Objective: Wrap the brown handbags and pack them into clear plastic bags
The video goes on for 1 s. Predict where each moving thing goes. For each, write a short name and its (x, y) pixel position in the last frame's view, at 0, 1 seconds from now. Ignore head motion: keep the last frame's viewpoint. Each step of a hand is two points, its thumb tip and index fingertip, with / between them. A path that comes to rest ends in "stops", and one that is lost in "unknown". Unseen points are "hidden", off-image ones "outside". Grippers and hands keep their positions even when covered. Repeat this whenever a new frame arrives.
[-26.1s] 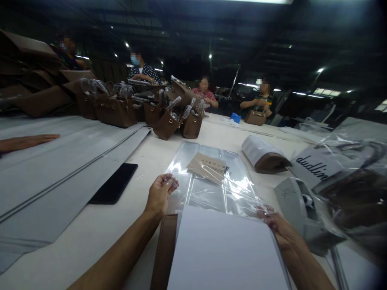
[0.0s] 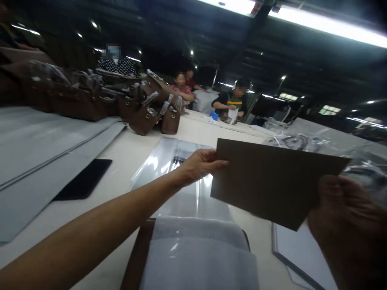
cardboard sheet: (272, 181) (248, 195)
left hand: (229, 161)/(229, 150) (185, 198)/(188, 187)
right hand: (296, 176)/(291, 172) (256, 192)/(257, 191)

